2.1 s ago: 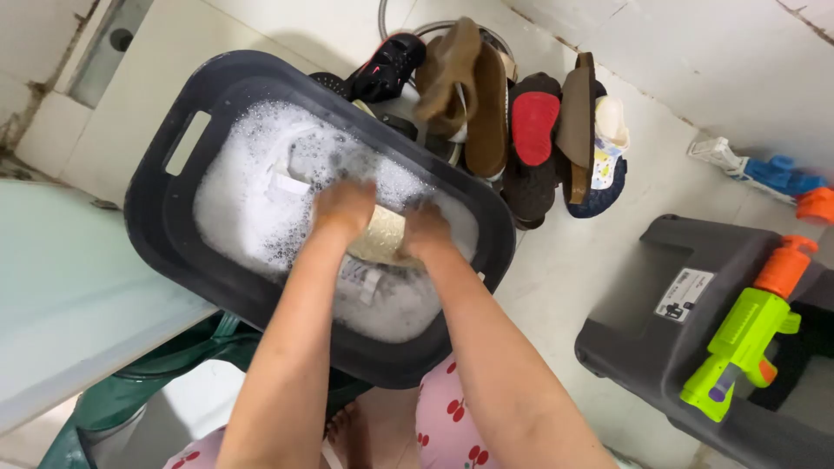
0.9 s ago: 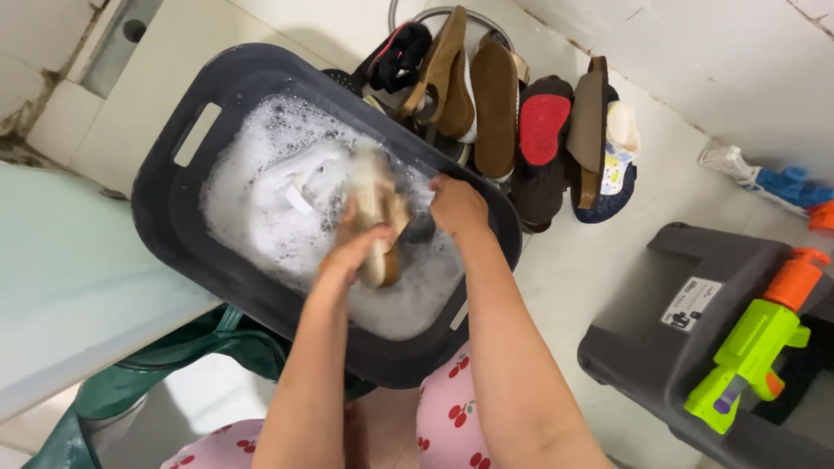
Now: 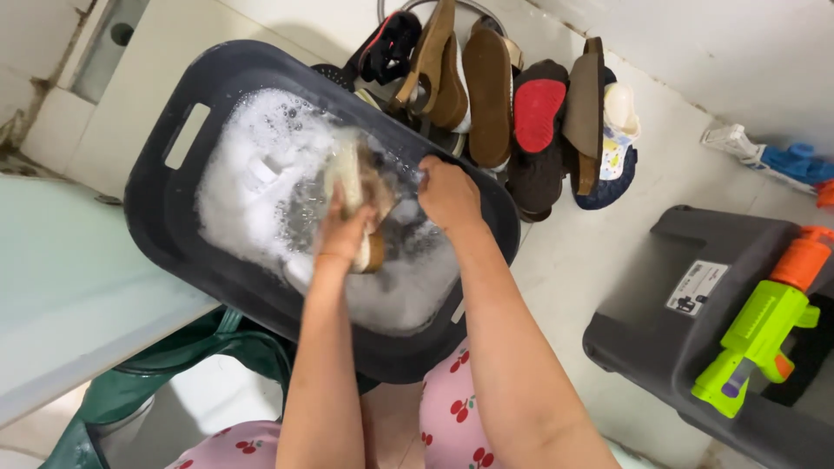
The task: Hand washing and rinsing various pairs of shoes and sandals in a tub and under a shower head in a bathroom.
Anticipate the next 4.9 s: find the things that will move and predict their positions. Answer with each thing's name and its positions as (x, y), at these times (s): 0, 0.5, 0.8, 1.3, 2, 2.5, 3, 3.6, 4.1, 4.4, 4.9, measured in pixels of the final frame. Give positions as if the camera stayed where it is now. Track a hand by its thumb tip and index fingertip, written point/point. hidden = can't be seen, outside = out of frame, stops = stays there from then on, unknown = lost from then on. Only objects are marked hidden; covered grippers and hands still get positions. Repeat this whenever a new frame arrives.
beige two-buckle sandal: (357, 202) (354, 189) (361, 205) (349, 191) (317, 213) (339, 182) (346, 182) (495, 62) (414, 67) stops
left hand: (373, 215)/(334, 186) (391, 230)/(356, 187) (379, 215)/(335, 198) (393, 210)/(350, 188) (288, 220)/(325, 211) (390, 220)/(353, 201) (371, 213)/(321, 168) (506, 105)/(486, 73) (404, 271)/(353, 231) (354, 255)/(370, 240) (408, 247)/(350, 234)
right hand: (427, 178)/(424, 165) (419, 162)/(416, 150) (411, 171)/(420, 123) (411, 171)/(414, 128) (415, 173)/(411, 134) (418, 179)/(411, 132) (418, 185)/(412, 134) (398, 177)/(420, 132) (420, 181)/(410, 127) stops

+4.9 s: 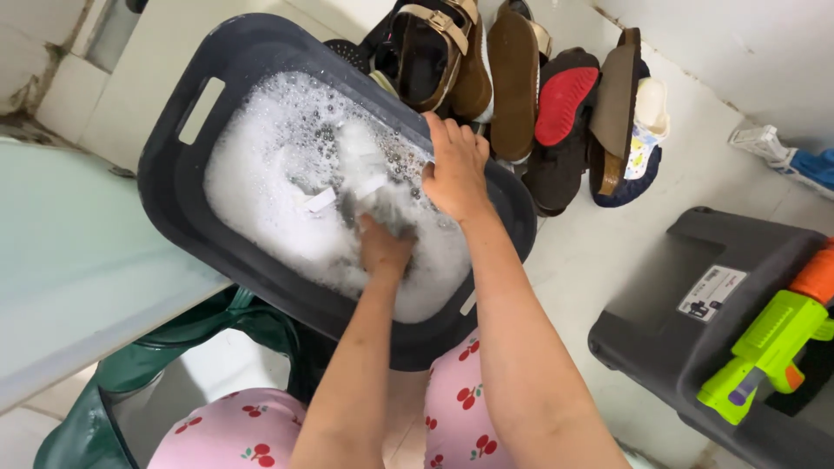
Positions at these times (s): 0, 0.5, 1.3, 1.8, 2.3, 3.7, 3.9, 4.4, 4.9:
white sneaker: (365, 169) (353, 170) (343, 163) (634, 215) (601, 257) (585, 255) stops
white sneaker: (319, 201) (319, 201) (319, 201) (319, 201) (319, 201) (293, 201) (318, 198) (653, 279) (633, 285)
left hand: (417, 232)/(359, 215) (359, 199)/(362, 191) (387, 240)/(385, 212) (576, 260)/(588, 239) (608, 300)/(622, 288) (296, 188)/(311, 187) (356, 185)/(370, 179) (627, 265)/(651, 247) (357, 147)/(368, 140)
right hand: (431, 169)/(429, 113) (430, 172)/(428, 114) (414, 158)/(417, 110) (412, 160)/(424, 99) (410, 162)/(421, 97) (428, 161)/(426, 101) (423, 160)/(424, 95) (423, 163)/(418, 96) (449, 143)/(453, 134)

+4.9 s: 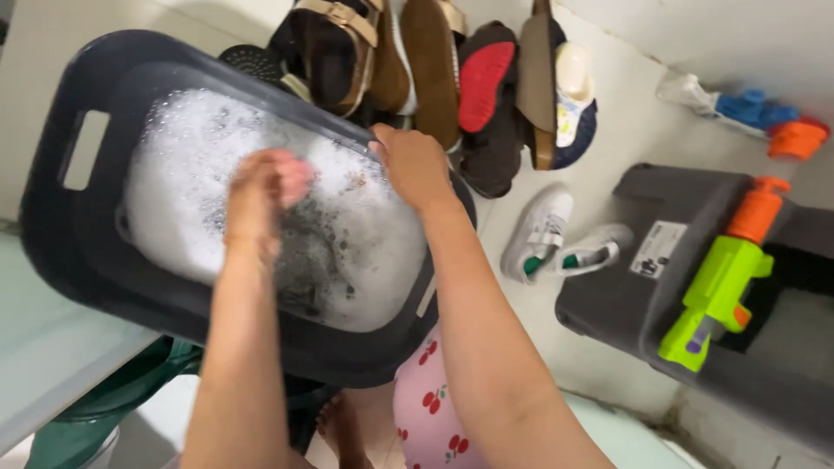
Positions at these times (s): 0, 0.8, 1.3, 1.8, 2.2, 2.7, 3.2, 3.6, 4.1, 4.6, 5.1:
tan slingback sandal: hidden hidden (298, 206) (314, 218) (344, 257) (335, 229) (335, 213) (261, 219) (264, 201) (264, 201) (259, 197)
left hand: (274, 164)/(286, 154) (420, 234)/(395, 189) (282, 218)/(263, 160) (319, 214)/(296, 206) (290, 242)/(295, 212) (291, 194)/(260, 160) (274, 191)/(316, 188) (278, 206)/(237, 206) (296, 214)/(263, 208) (296, 210)/(269, 188) (284, 183)/(225, 162)
right hand: (373, 144)/(376, 134) (363, 144)/(374, 141) (363, 141)/(373, 135) (326, 160)/(308, 129) (331, 255)/(344, 208) (288, 204)/(291, 212) (324, 159)/(301, 192) (307, 166)/(335, 173) (339, 142)/(344, 128) (344, 143)/(343, 136) (344, 141)/(346, 136)

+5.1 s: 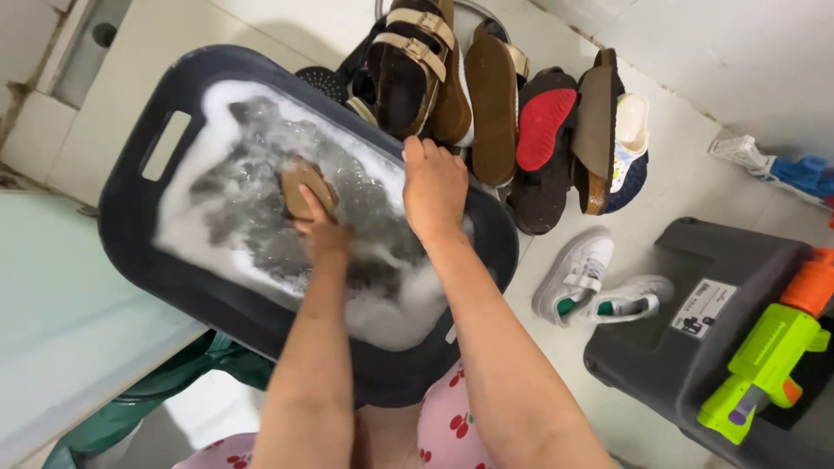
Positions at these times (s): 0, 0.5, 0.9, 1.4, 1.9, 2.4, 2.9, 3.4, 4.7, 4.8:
dark grey plastic tub: (308, 225) (308, 225) (308, 225) (308, 225) (304, 213) (316, 207) (301, 229) (184, 239) outside outside
tan slingback sandal: (310, 202) (314, 224) (324, 217) (525, 103) (487, 95) stops
left hand: (337, 192)/(287, 166) (359, 224)/(341, 203) (348, 232)/(307, 176) (559, 130)/(505, 54) (336, 162)/(327, 146) (314, 268)/(315, 251) (174, 465)/(193, 408) unknown
right hand: (407, 158)/(409, 154) (410, 159)/(409, 156) (412, 164)/(411, 159) (410, 165)/(406, 154) (407, 151)/(412, 142) (420, 336)/(448, 312) (404, 415)/(448, 388) outside/(395, 447) outside/(7, 233) outside/(33, 339)

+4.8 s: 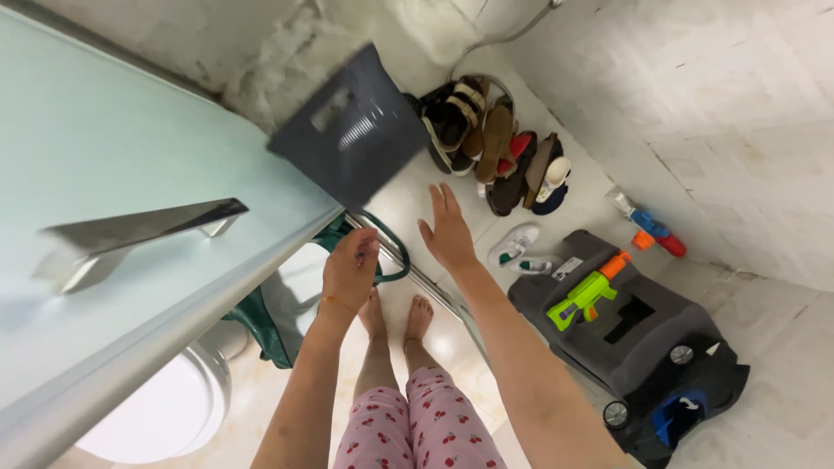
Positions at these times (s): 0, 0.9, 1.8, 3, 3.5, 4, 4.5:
dark grey plastic tub: (349, 128) (348, 162) stops
green bag with pale lining: (293, 289) (293, 289) (293, 289) (293, 289) (293, 289) (294, 286) (320, 289)
left hand: (375, 245)/(373, 233) (320, 358)/(323, 331) (345, 348)/(346, 324) (284, 395)/(281, 372) (259, 439)/(261, 428) (289, 359)/(277, 356) (297, 351)/(288, 346)
right hand: (420, 223)/(433, 186) (472, 339)/(506, 293) (517, 387)/(557, 349) (423, 398)/(438, 348) (368, 365)/(368, 329) (362, 312)/(364, 295) (356, 295)/(357, 287)

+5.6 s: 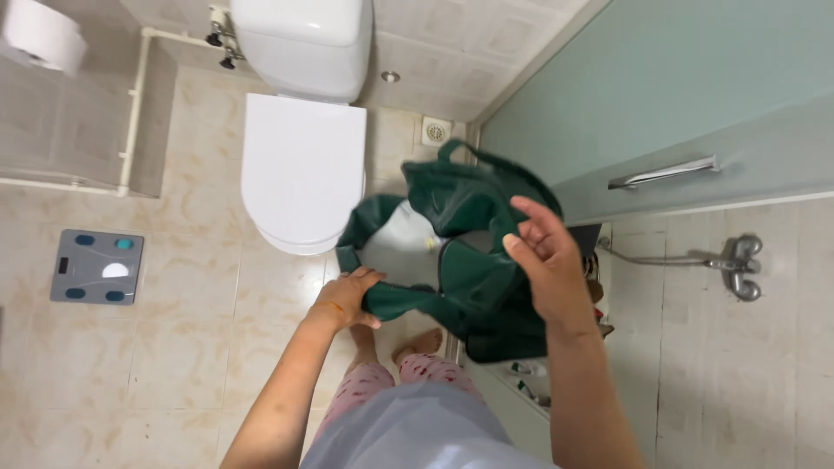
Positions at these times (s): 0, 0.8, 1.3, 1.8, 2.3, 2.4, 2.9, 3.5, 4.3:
green bag with pale lining: (450, 254) (313, 224) (266, 159) (281, 149) (259, 158) (257, 158) (252, 157) (245, 163) (245, 163)
small white spray bottle: (430, 242) (430, 242) (430, 242) (430, 242) hidden hidden hidden (144, 250) outside
left hand: (382, 319)/(385, 275) (248, 310)/(250, 300) (233, 247)/(232, 241) (310, 220)/(311, 213) (309, 206)/(309, 191) (306, 203)/(306, 188) (302, 206)/(301, 191) (177, 276)/(145, 257) outside
right hand: (507, 244)/(514, 207) (421, 194)/(418, 155) (384, 120)/(371, 98) (369, 125)/(362, 107) (274, 172)/(251, 168) (273, 173)/(252, 170) (261, 160)/(247, 157) (220, 225)/(228, 232) outside

